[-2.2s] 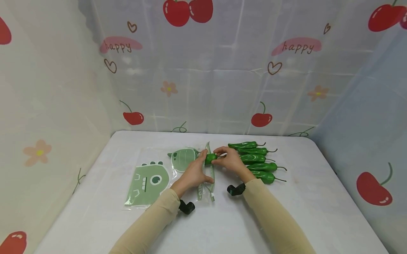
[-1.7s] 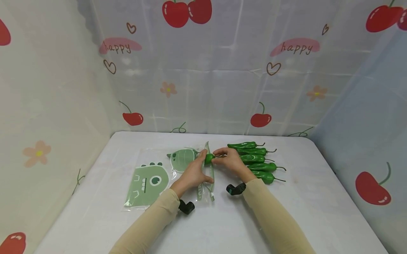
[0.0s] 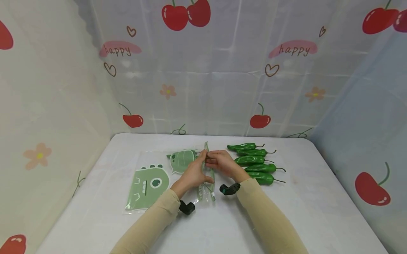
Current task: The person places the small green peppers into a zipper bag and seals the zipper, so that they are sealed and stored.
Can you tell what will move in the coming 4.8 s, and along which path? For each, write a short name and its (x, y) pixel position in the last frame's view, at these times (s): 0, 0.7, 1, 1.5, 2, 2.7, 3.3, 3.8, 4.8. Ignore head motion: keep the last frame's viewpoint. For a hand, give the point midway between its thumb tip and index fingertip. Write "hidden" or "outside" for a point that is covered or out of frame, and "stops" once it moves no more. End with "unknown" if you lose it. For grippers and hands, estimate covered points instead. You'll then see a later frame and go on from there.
right hand: (208, 155) (205, 153) (208, 153) (217, 154) (224, 157) (239, 164) (252, 168) (263, 172) (268, 180)

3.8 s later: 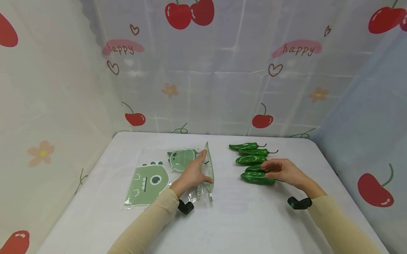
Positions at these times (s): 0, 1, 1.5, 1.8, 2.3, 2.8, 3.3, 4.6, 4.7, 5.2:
small green pepper: (259, 178) (259, 179) (259, 178) (257, 177) (250, 172) (243, 167) (233, 162) (219, 158) (218, 158) (214, 158)
right hand: (265, 172) (269, 180) (268, 181) (267, 178) (259, 171) (252, 166) (242, 162) (229, 158) (228, 157) (224, 157)

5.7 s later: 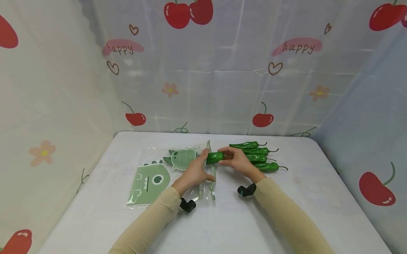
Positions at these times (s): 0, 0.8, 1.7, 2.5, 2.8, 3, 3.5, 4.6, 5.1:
small green pepper: (209, 158) (204, 160) (197, 160) (190, 159) (188, 158) stops
right hand: (220, 157) (216, 159) (216, 154) (213, 151) (212, 151) (211, 151) (215, 151) (213, 151) (221, 156)

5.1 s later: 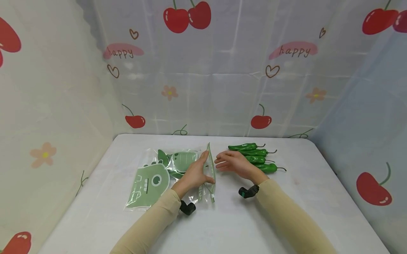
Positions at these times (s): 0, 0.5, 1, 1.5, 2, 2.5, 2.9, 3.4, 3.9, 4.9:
right hand: (220, 157) (230, 163) (240, 164) (252, 163) (261, 161) (266, 164) (267, 168) (268, 171) (269, 174) (266, 168)

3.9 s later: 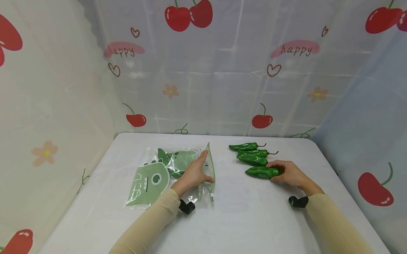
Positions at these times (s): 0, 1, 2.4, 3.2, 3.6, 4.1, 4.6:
small green pepper: (262, 172) (260, 167) (233, 156) (222, 156) (219, 157) (215, 158) (211, 158)
right hand: (270, 173) (267, 168) (240, 157) (229, 157) (227, 158) (222, 158) (219, 158)

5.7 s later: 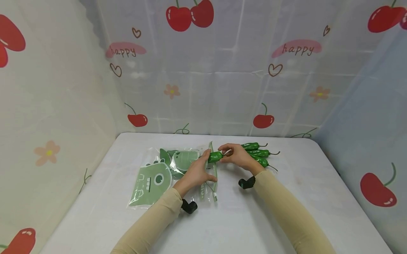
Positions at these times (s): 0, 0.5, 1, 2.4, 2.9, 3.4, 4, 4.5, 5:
small green pepper: (209, 158) (206, 159) (202, 161) (190, 169) (185, 171) stops
right hand: (221, 156) (222, 153) (219, 151) (209, 150) (213, 151) (216, 150) (227, 154) (239, 155) (251, 153)

